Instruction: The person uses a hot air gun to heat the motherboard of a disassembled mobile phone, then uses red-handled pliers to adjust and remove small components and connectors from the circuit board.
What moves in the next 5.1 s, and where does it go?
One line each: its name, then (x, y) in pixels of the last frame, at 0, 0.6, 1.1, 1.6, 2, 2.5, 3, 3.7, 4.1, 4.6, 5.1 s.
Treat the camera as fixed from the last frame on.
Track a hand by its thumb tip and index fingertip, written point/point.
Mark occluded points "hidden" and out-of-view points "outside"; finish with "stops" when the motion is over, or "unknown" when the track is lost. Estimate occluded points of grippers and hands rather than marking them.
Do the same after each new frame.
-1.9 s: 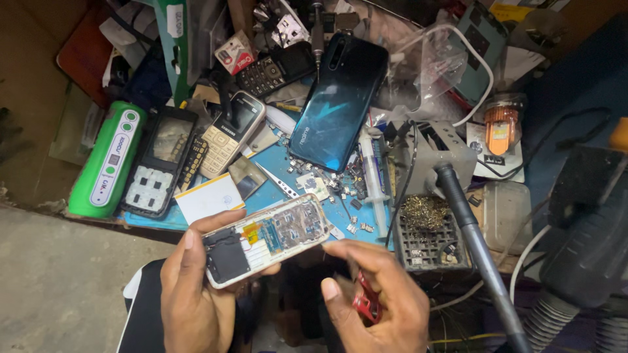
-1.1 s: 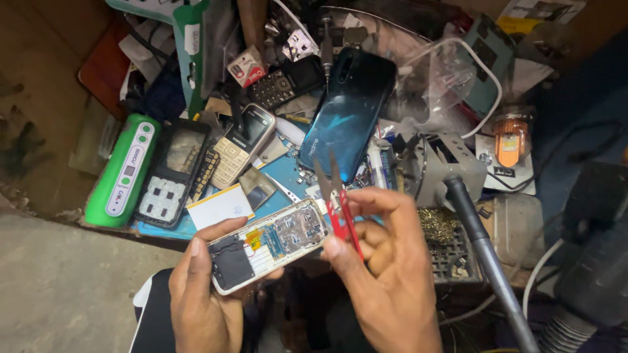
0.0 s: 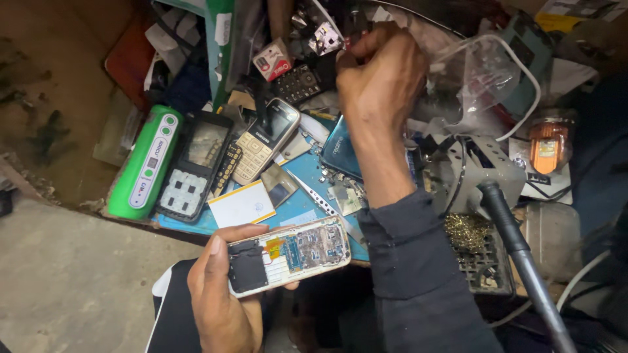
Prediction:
disassembled white mobile phone: (289, 256) (287, 258) (276, 262) (285, 272) (287, 244) (296, 249) (292, 252) (312, 239) (294, 248) (306, 276) (319, 286)
red-handled snips: (346, 47) (340, 60) (333, 66) stops
left hand: (208, 241)/(260, 231) (207, 241)/(261, 231) (192, 244)/(252, 233) (199, 242)/(252, 222) (218, 244)/(240, 195) (224, 240)/(250, 193) (223, 238)/(248, 195) (212, 242)/(249, 204) (217, 239)/(250, 199) (261, 246)/(269, 212) (281, 254)/(291, 221)
right hand: (346, 51)/(363, 49) (342, 95)/(340, 68) (340, 148)/(334, 139) (353, 265)/(344, 240) (357, 259)/(349, 235) (347, 267)/(345, 238) (309, 312)/(331, 237) (360, 297)/(315, 257) (306, 307)/(333, 241) (358, 260)/(354, 228) (322, 234)/(315, 210)

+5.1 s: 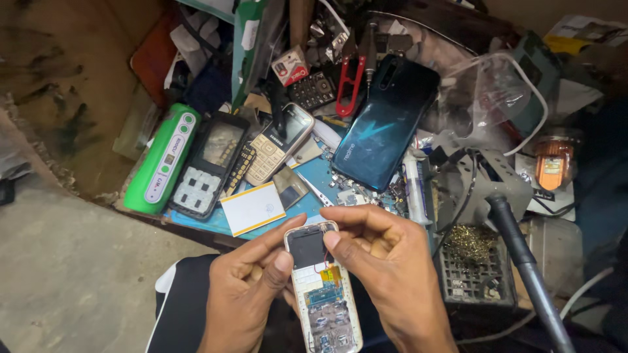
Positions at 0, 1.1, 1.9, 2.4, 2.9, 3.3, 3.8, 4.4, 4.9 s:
disassembled white mobile phone: (323, 290) (324, 285) (323, 275) (325, 270) (323, 270) (320, 271) (319, 271) (324, 279) (322, 279)
left hand: (288, 257)/(298, 225) (289, 255)/(298, 222) (295, 257)/(295, 220) (299, 257)/(296, 220) (300, 260)/(297, 223) (294, 256)/(292, 220) (287, 249)/(284, 215) (292, 253)/(292, 218) (287, 252)/(290, 216)
right hand: (329, 239)/(323, 216) (347, 228)/(332, 213) (331, 238)/(342, 225) (329, 239)/(335, 227) (327, 237)/(332, 238) (329, 236)/(336, 239) (341, 236)/(342, 228) (338, 242)/(336, 207) (349, 246)/(341, 222)

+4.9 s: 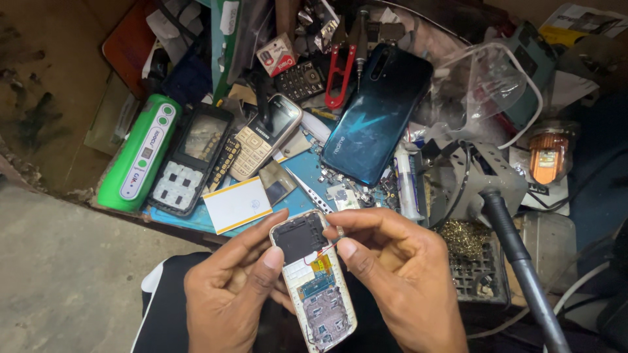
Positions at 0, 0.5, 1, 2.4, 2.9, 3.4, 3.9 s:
right hand: (342, 246)/(333, 221) (343, 240)/(337, 215) (340, 238)/(338, 212) (339, 238)/(335, 225) (340, 238)/(338, 223) (338, 233)/(337, 214) (327, 236)/(339, 230)

